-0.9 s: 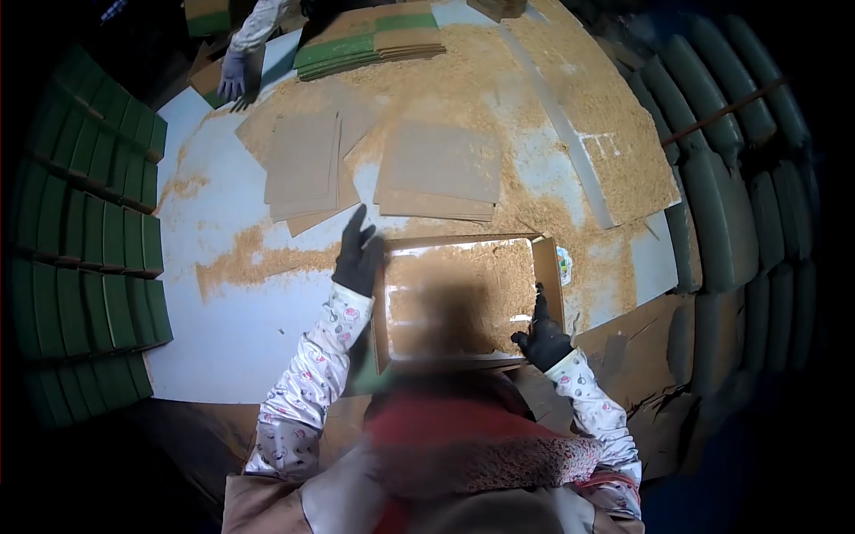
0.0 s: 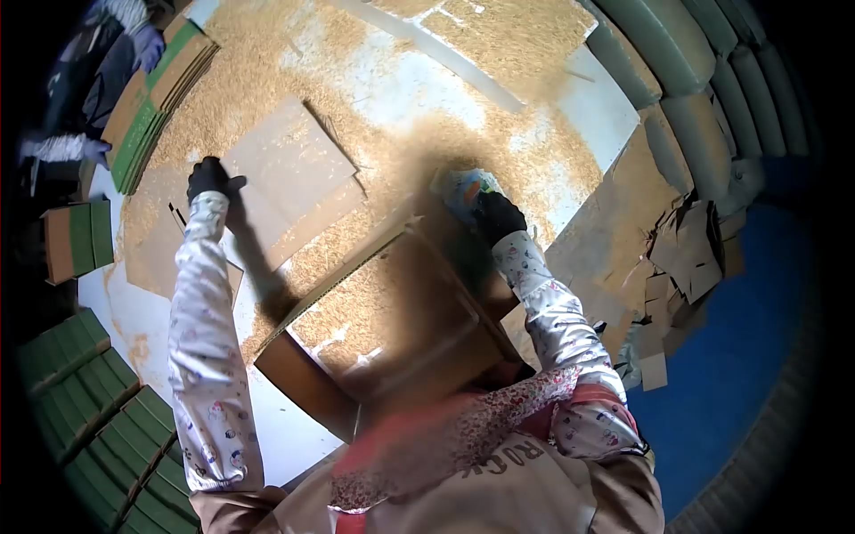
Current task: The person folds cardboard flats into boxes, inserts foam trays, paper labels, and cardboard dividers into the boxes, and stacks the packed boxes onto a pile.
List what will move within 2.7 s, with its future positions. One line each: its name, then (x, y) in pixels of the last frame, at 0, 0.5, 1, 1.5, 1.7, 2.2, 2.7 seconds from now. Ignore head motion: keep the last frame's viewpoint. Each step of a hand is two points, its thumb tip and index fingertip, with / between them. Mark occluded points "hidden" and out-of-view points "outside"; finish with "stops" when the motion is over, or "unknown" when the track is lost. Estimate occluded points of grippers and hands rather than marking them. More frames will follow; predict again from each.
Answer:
open cardboard box: (387, 327) (387, 327) (378, 327) (389, 295) (383, 295) (389, 286) (288, 426)
cardboard divider sheet: (285, 171) (379, 335) (377, 328) (378, 316) (377, 319) (378, 308) (288, 438)
colorful paper label: (465, 191) (459, 211) (381, 306) (384, 285) (383, 283) (386, 270) (275, 436)
left hand: (238, 182)/(217, 165) (380, 405)/(386, 390) (323, 397)/(305, 374) (373, 385)/(347, 347) (350, 374)/(329, 345) (369, 385)/(341, 348) (308, 481)/(305, 473)
right hand: (474, 207)/(483, 195) (463, 240)/(472, 233) (464, 286)/(452, 243) (414, 282)/(414, 243) (414, 278)/(414, 243) (436, 238)/(428, 214) (305, 424)/(286, 395)

